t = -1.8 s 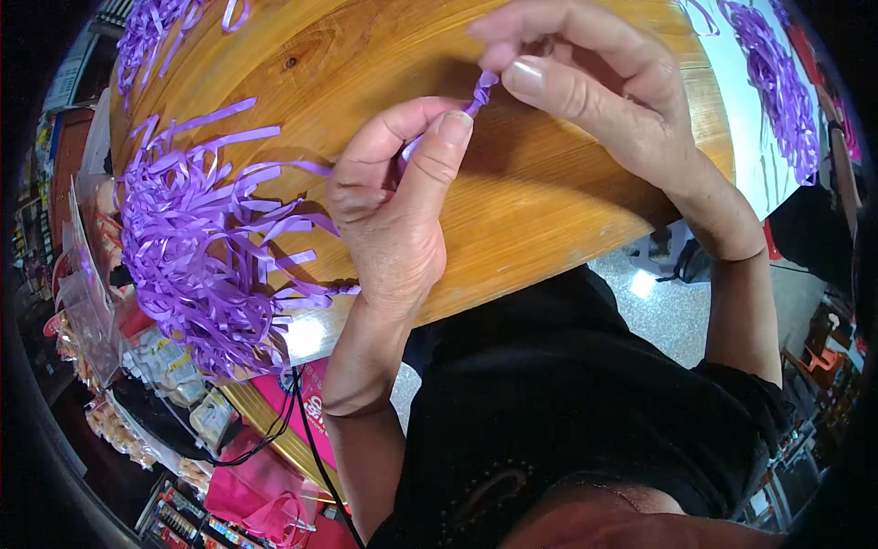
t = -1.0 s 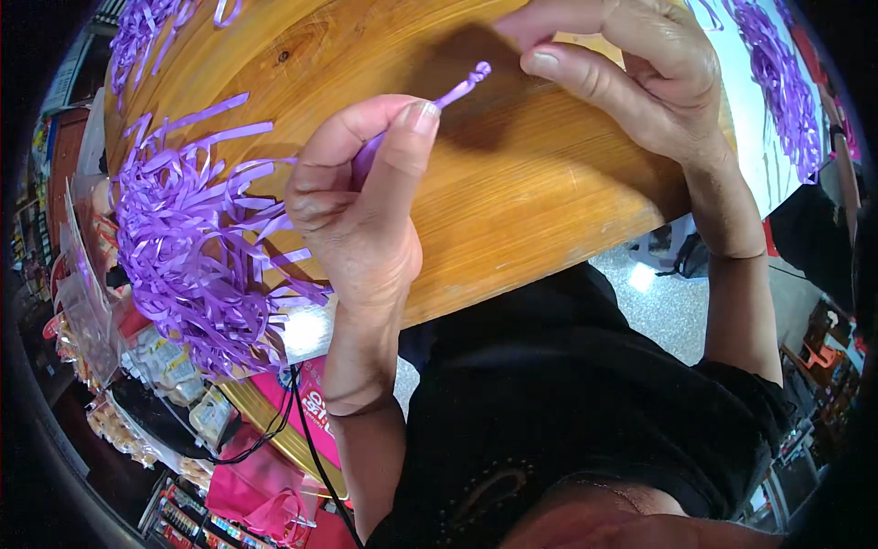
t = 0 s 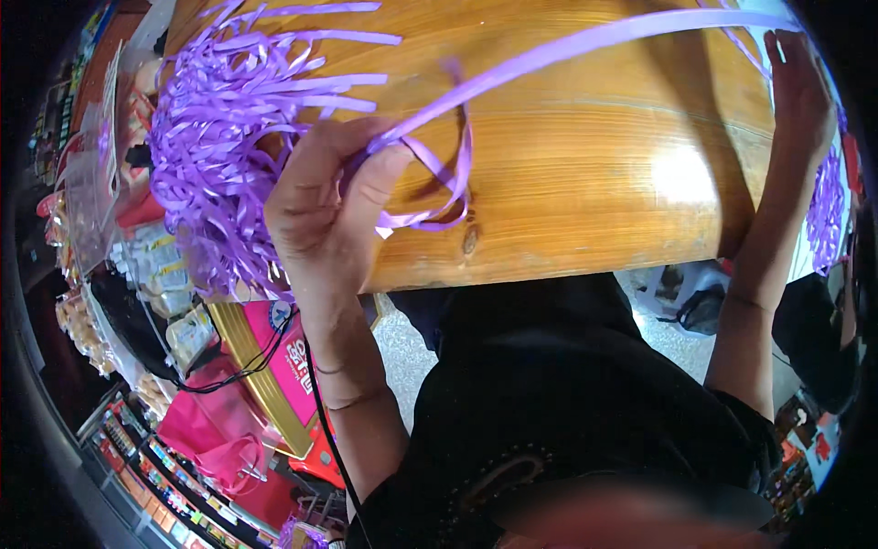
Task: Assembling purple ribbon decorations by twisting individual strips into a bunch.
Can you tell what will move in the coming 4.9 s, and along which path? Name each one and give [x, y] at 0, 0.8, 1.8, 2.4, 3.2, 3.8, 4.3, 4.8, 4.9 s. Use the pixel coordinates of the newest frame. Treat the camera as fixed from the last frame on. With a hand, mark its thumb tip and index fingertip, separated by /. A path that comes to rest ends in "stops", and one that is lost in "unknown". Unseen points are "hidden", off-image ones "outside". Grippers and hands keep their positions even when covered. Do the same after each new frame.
purple ribbon strip with clasp: [480, 85] [500, 184] [499, 48] [531, 91] [493, 111] [505, 111] [528, 103] [537, 97] [535, 95]
left hand: [409, 147]/[394, 129] [481, 200]/[469, 185] [172, 223]/[185, 212] [235, 151]/[253, 130] [443, 167]/[442, 142] [509, 152]/[509, 127] [529, 144]/[524, 118] [533, 146]/[529, 115] [526, 141]/[524, 113]

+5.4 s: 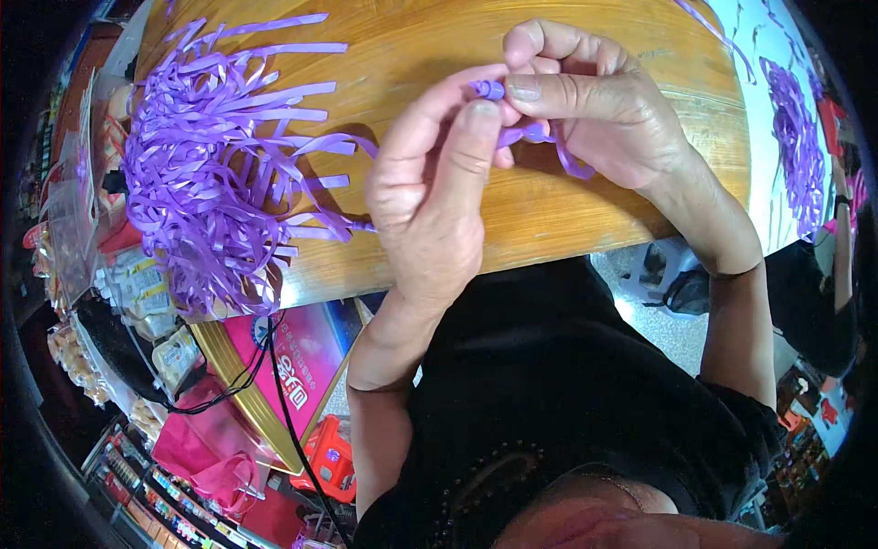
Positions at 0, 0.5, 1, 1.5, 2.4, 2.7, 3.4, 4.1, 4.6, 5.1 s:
purple ribbon strip with clasp: [532, 133] [500, 114] [479, 107] [448, 89] [494, 61] [498, 53] [485, 42] [469, 42] [470, 42] [463, 44]
left hand: [478, 114]/[487, 79] [415, 93]/[430, 74] [418, 100]/[431, 83] [135, 213]/[149, 165] [531, 170]/[522, 146] [534, 157]/[517, 157] [490, 133]/[480, 106] [501, 133]/[487, 100] stops
right hand: [531, 72]/[502, 55] [541, 131]/[534, 102] [501, 138]/[467, 90] unknown

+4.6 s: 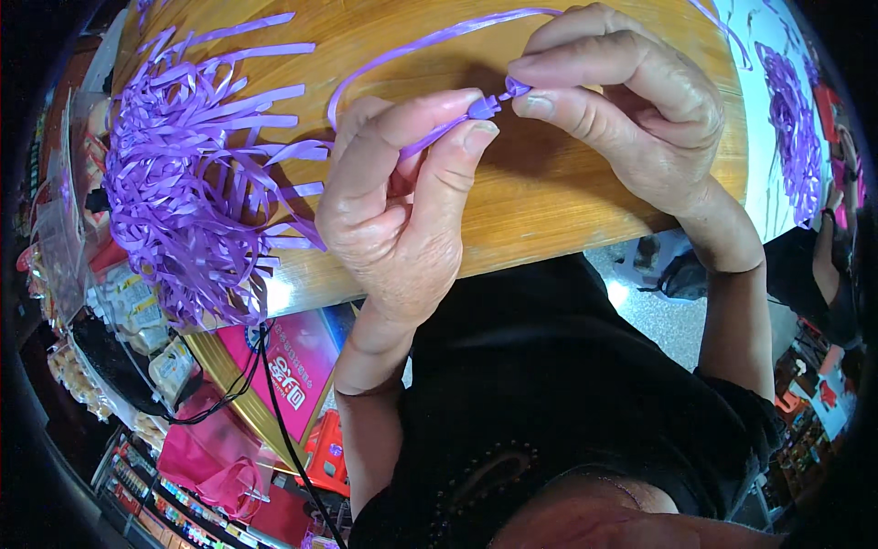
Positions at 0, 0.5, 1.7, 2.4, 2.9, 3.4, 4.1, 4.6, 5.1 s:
purple ribbon strip with clasp: [439, 36] [435, 37] [433, 38] [437, 36] [438, 34] [434, 37] [456, 31] [461, 38] [765, 73]
left hand: [479, 131]/[463, 99] [477, 130]/[462, 99] [478, 133]/[474, 102] [470, 120]/[470, 94] [503, 128]/[493, 98] [514, 145]/[502, 116] [479, 122]/[461, 101] [476, 130]/[438, 76] [471, 125]/[464, 93]
right hand: [546, 109]/[531, 72] [547, 112]/[533, 74] [538, 128]/[522, 97] [537, 120]/[520, 83] [560, 135]/[544, 97] [537, 152]/[523, 106] [540, 136]/[489, 19] [543, 104]/[537, 69] unknown

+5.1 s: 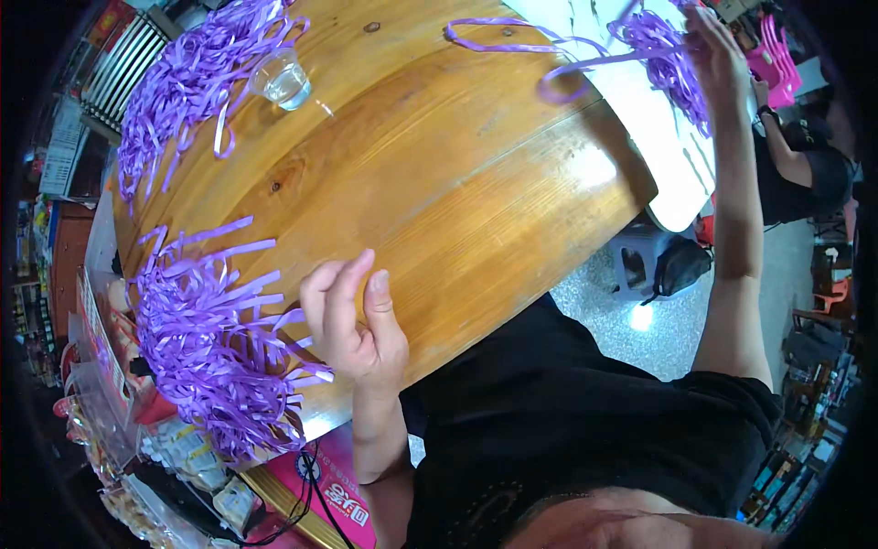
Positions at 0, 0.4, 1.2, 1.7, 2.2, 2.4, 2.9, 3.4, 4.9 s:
purple ribbon strip with clasp: hidden hidden hidden [235, 332] [243, 311] [256, 274] [325, 247] [346, 224] [270, 204]
left hand: [377, 274]/[363, 257] [398, 260]/[391, 251] [488, 292]/[471, 291] [480, 292]/[465, 292] [254, 337]/[237, 326] [240, 357]/[250, 346] [307, 274]/[260, 261] [321, 262]/[306, 258] [268, 213]/[268, 211]
right hand: [687, 15]/[681, 12] outside [259, 286]/[244, 283] [189, 308]/[182, 305] [266, 301]/[249, 295] [298, 198]/[276, 202] [356, 227]/[317, 220] [387, 195]/[366, 187] [265, 79]/[278, 60]

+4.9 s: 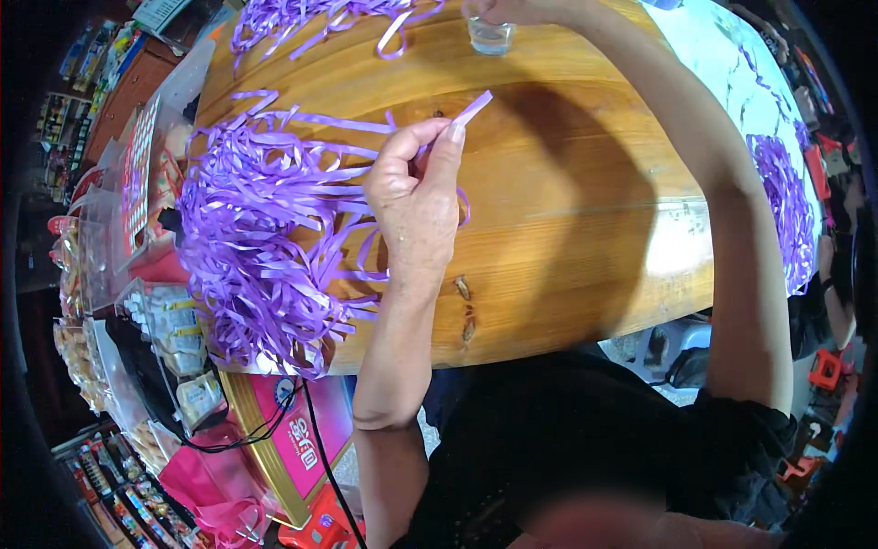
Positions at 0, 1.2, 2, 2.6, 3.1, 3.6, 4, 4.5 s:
purple ribbon strip with clasp: [460, 121] [477, 179] [534, 134] [531, 135] [530, 142] [534, 138] [527, 153] [527, 144]
left hand: [454, 128]/[452, 126] [484, 149]/[480, 144] [510, 142]/[508, 131] [525, 145]/[519, 134] [538, 159]/[528, 146] [533, 160]/[530, 155] [517, 159]/[513, 150] [524, 143]/[521, 136]
right hand: [512, 9]/[525, 2] [553, 174]/[559, 159] [567, 155]/[537, 139] [563, 155]/[533, 140] [546, 166]/[540, 131] [565, 144]/[562, 136] [593, 153]/[583, 138] [555, 155]/[538, 137]

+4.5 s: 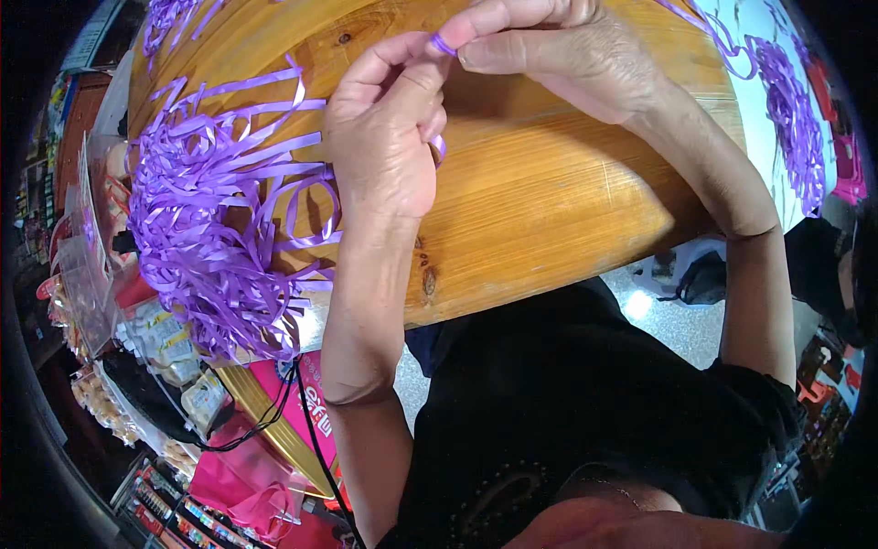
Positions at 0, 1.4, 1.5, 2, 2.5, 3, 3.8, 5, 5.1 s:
purple ribbon strip with clasp: [440, 47] [446, 70] [440, 158] [465, 64] [458, 55] [466, 50] [451, 46] [479, 58] [485, 56]
left hand: [436, 47]/[434, 40] [450, 64]/[452, 62] [456, 68]/[459, 67] [465, 76]/[456, 65] [467, 67]/[453, 58] [463, 65]/[453, 51] [444, 69]/[441, 49] [470, 76]/[464, 55] [473, 77]/[466, 55]
right hand: [481, 51]/[450, 34] [502, 75]/[473, 52] [498, 72]/[475, 53] [514, 64]/[509, 37] [508, 63]/[502, 45] [489, 36]/[489, 47] [502, 44]/[493, 23] [521, 74]/[521, 65] [532, 73]/[530, 64]

